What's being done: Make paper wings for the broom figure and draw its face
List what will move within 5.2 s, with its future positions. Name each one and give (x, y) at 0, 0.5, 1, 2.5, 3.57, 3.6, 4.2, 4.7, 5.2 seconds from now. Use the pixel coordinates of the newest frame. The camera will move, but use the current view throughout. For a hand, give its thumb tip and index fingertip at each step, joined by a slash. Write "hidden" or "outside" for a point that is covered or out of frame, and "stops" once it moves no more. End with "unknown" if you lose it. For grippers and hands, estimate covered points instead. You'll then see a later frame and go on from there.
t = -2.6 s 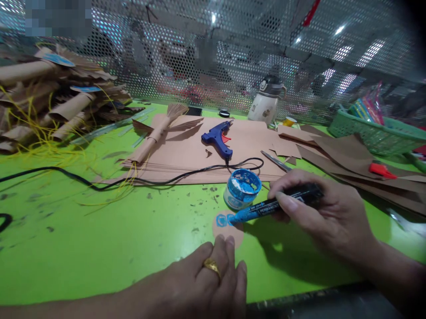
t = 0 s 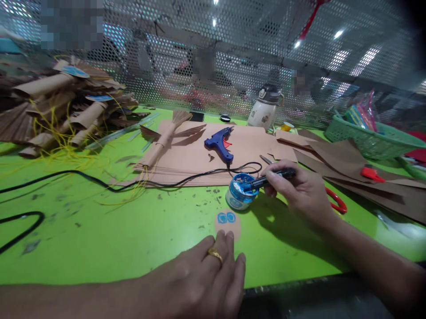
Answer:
left hand: (231, 292)/(244, 262) (232, 292)/(245, 262) (229, 284)/(243, 263) (228, 280)/(241, 262) (228, 277)/(243, 263) (228, 277)/(243, 264) (228, 279)/(244, 264) (228, 279)/(243, 264) (226, 283)/(243, 265)
right hand: (268, 175)/(266, 177) (330, 163)/(315, 167) (287, 197)/(280, 202) (273, 209)/(268, 205) (270, 210)/(265, 210) (269, 209)/(265, 209) (272, 207)/(267, 209) (274, 204)/(271, 208) (274, 199)/(271, 206)

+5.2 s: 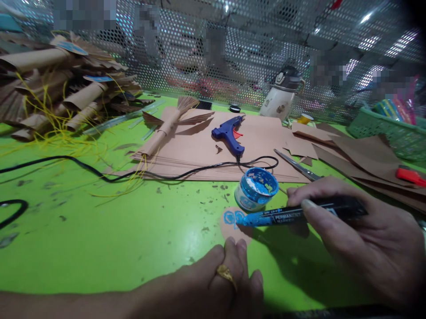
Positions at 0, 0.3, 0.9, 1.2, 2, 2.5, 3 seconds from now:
left hand: (234, 298)/(255, 278) (235, 289)/(256, 277) (238, 291)/(257, 279) (233, 294)/(257, 280) (232, 286)/(256, 279) (232, 289)/(257, 278) (232, 313)/(256, 282)
right hand: (305, 202)/(301, 212) (300, 204)/(298, 213) (301, 201)/(298, 208) (305, 202)/(301, 211) (300, 209)/(294, 211) (302, 207)/(298, 208) (303, 211)/(300, 214)

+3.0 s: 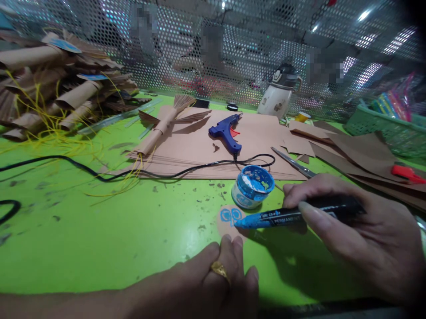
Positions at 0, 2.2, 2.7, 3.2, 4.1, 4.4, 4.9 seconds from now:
left hand: (229, 310)/(252, 279) (231, 304)/(256, 280) outside/(254, 279) (231, 306)/(252, 271) (234, 313)/(256, 276) (226, 312)/(251, 282) (231, 313)/(256, 277)
right hand: (298, 208)/(294, 211) (305, 154)/(301, 158) (346, 151)/(335, 152) unknown

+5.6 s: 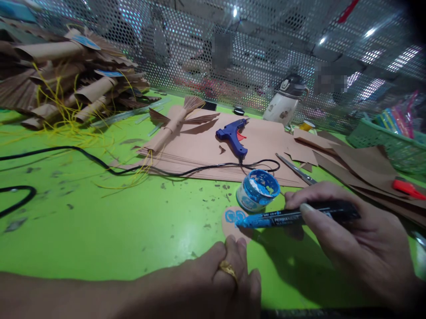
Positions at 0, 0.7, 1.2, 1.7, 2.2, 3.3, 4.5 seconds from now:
left hand: (235, 314)/(257, 277) (236, 313)/(256, 274) (235, 301)/(255, 278) (235, 297)/(252, 273) (235, 294)/(253, 272) (235, 310)/(256, 279) (237, 311)/(258, 278)
right hand: (299, 211)/(294, 214) (304, 209)/(299, 215) (299, 209)/(298, 216) (301, 210)/(299, 215) (300, 210)/(299, 216) (309, 203)/(307, 211) (304, 208)/(304, 217)

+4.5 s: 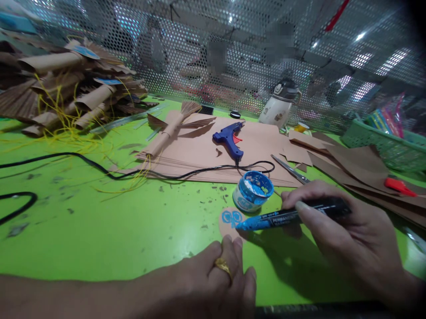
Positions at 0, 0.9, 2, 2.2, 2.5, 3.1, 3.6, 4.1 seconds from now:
left hand: (234, 309)/(254, 276) (235, 309)/(254, 279) (236, 316)/(257, 281) (235, 312)/(256, 280) (234, 316)/(254, 279) (235, 309)/(252, 273) (232, 309)/(254, 276) (226, 307)/(249, 276)
right hand: (295, 206)/(294, 215) (289, 206)/(287, 210) (294, 207)/(295, 217) (293, 205)/(292, 211) (295, 206)/(294, 215) (304, 202)/(300, 207) (301, 204)/(297, 208) (303, 203)/(294, 208)

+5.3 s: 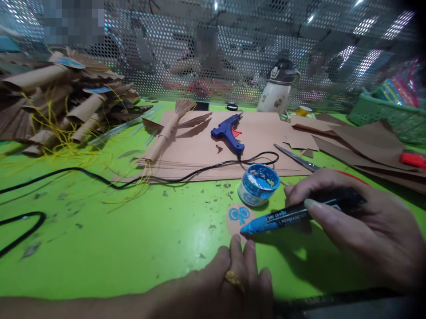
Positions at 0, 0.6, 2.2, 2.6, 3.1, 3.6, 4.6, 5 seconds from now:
left hand: (256, 298)/(266, 270) (247, 309)/(267, 274) (256, 301)/(268, 271) (244, 307)/(269, 276) (245, 303)/(267, 274) (244, 299)/(266, 276) (244, 292)/(267, 272) (245, 298)/(267, 274)
right hand: (304, 201)/(296, 204) (300, 205)/(296, 207) (307, 207)/(311, 220) (309, 203)/(312, 215) unknown

